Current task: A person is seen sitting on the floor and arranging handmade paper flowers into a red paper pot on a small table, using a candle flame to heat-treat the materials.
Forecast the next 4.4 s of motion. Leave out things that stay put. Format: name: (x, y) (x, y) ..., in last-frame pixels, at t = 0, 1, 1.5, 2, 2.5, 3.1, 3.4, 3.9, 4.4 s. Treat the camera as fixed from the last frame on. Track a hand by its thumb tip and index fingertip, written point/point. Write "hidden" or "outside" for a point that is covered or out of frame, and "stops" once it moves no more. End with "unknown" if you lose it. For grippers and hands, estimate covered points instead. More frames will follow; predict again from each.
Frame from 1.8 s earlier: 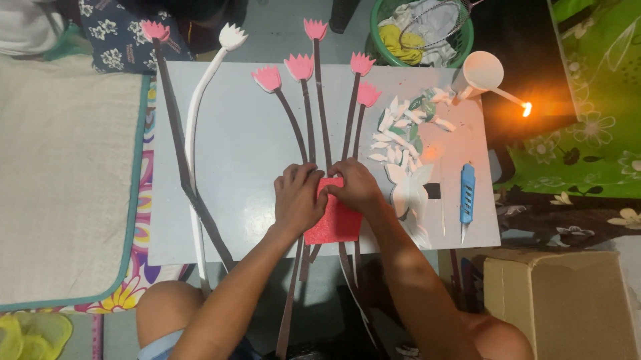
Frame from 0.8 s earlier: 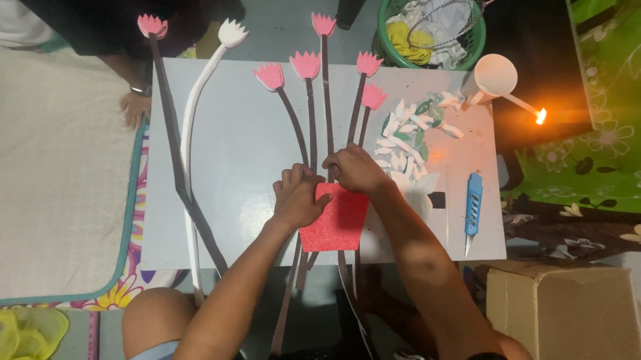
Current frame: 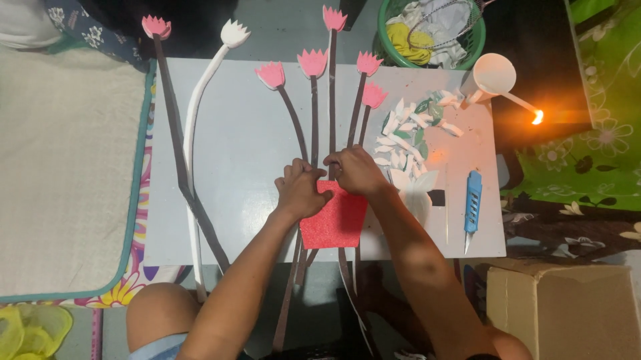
red paper pot cutout: (334, 216) (331, 218) (332, 225) (332, 229) stops
tall pink paper flower: (333, 118) (342, 107) (335, 107) (340, 108) (328, 109) (334, 112) (336, 113) (340, 111) (343, 110)
left hand: (331, 193)/(323, 175) (332, 197)/(327, 181) (324, 195)/(327, 185) (304, 179)/(329, 183) (315, 226)/(323, 191) (322, 228)/(327, 195) (321, 228)/(326, 193) (317, 232)/(326, 192) (321, 233)/(327, 196)
right hand: (337, 168)/(328, 163) (341, 190)/(344, 171) (342, 191)/(344, 175) (347, 198)/(346, 182) (343, 201)/(339, 189) (346, 208)/(365, 183) (350, 207)/(354, 196) (352, 206)/(356, 198) (393, 185)/(385, 182)

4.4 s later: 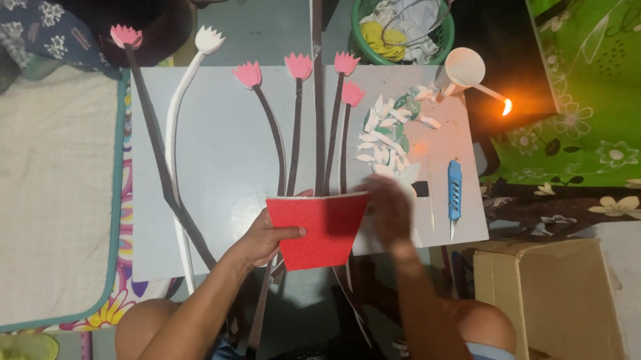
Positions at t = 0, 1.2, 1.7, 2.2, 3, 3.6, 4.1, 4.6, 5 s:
translucent glue stick: (433, 211) (395, 150) (471, 156) (504, 137) (505, 137) (504, 137) (503, 132) (466, 146) (335, 154)
right hand: (374, 181)/(366, 179) (387, 164)/(389, 162) (469, 173)/(465, 162) (499, 160)/(494, 153) (497, 155)/(502, 151) (496, 155)/(502, 151) (497, 155)/(496, 150) (463, 157)/(460, 141) (352, 167)/(342, 160)

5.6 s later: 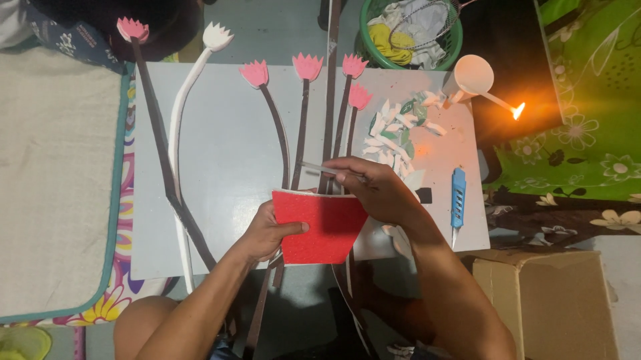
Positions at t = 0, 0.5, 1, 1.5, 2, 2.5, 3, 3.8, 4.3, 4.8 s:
translucent glue stick: (329, 171) (352, 176) (348, 188) (346, 187) (345, 185) (347, 184) (378, 172) (352, 174) stops
right hand: (342, 175)/(325, 165) (367, 178)/(352, 170) (365, 188)/(350, 186) (358, 183)/(346, 183) (350, 184)/(346, 186) (358, 184)/(351, 181) (354, 189)/(357, 173) (333, 204)/(358, 201) stops

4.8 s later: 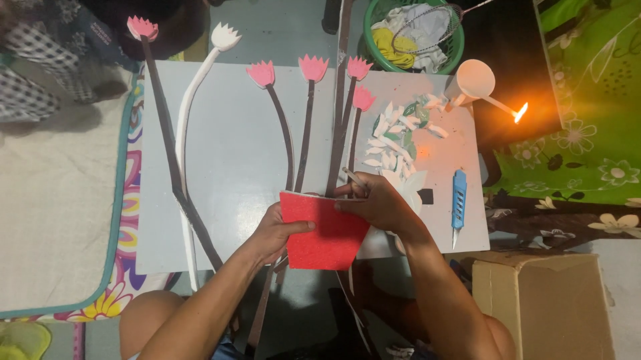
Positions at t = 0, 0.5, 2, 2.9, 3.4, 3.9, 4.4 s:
red paper pot cutout: (324, 231) (323, 232) (325, 232) (328, 216) (339, 159) (354, 141) (355, 138)
tall pink paper flower: (340, 112) (343, 112) (343, 112) (334, 102) (329, 85) (338, 74) (340, 77)
translucent glue stick: (356, 178) (357, 180) (357, 175) (380, 169) (403, 187) (358, 215) (348, 222)
left hand: (312, 226)/(314, 207) (310, 226)/(312, 209) (313, 221)/(314, 206) (315, 207)/(317, 198) (318, 149)/(314, 145) (335, 131)/(327, 131) (334, 128)/(324, 127)
right hand: (338, 207)/(363, 204) (339, 208)/(363, 206) (340, 206)/(366, 202) (357, 167)/(376, 178) (414, 184)/(402, 182) (324, 216)/(339, 204) (326, 223)/(329, 201)

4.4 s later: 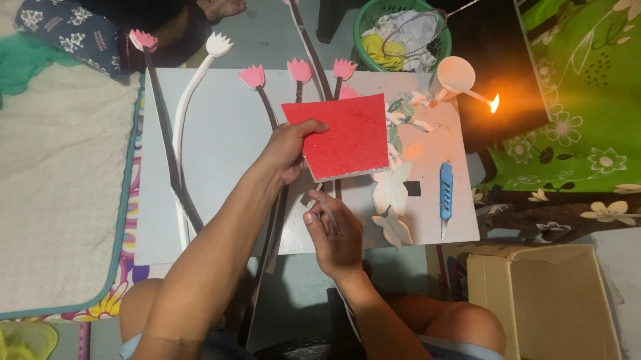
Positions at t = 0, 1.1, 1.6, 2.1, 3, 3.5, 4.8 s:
red paper pot cutout: (340, 137) (331, 132) (330, 130) (332, 130) (331, 126) (334, 125) (334, 132)
tall pink paper flower: (322, 80) (318, 82) (317, 81) (318, 83) (308, 84) (312, 88) (314, 88)
translucent glue stick: (329, 212) (479, 127) (484, 125) (485, 125) (333, 203) (327, 206) (346, 188)
left hand: (318, 127)/(311, 128) (307, 121)/(299, 122) (306, 121)/(299, 123) (307, 119)/(300, 122) (311, 117)/(300, 122) (310, 118)/(304, 124) (314, 127)/(307, 130)
right hand: (308, 214)/(309, 192) (472, 137)/(475, 134) (478, 134)/(472, 133) (480, 132)/(475, 133) (343, 210)/(325, 191) (335, 212)/(319, 197) (350, 191)/(347, 187)

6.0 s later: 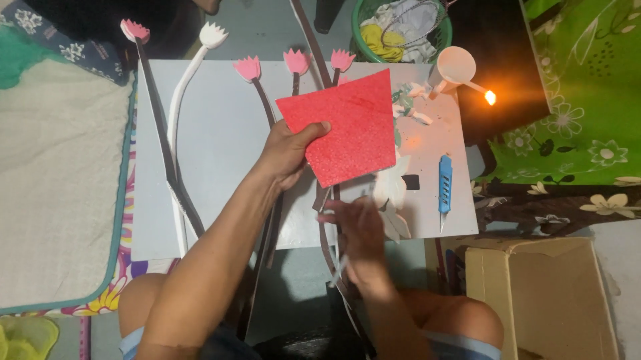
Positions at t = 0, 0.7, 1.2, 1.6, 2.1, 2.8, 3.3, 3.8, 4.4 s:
red paper pot cutout: (343, 127) (330, 173) (322, 197) (321, 202) (322, 219) (332, 214) stops
tall pink paper flower: (324, 75) (322, 80) (317, 96) (321, 101) (320, 115) (337, 108) (335, 109) (339, 96) (339, 95)
pink paper flower with straight stem: (295, 86) (295, 86) (295, 86) (295, 86) (295, 86) (295, 86) (294, 140) (301, 129) (297, 122)
translucent glue stick: (351, 240) (335, 263) (366, 231) (365, 235) (366, 251) (371, 251) stops
left hand: (326, 126)/(322, 120) (310, 167)/(314, 160) (307, 192)/(305, 181) (304, 228)/(301, 213) (309, 248)/(307, 235) (278, 203)/(274, 197) (295, 207)/(280, 198) (297, 202)/(285, 180) (300, 208)/(297, 191)
right hand: (342, 200)/(347, 212) (356, 213)/(344, 210) (345, 203)/(351, 202) (344, 210)/(346, 208) (341, 223)/(344, 221) (355, 228)/(355, 222) stops

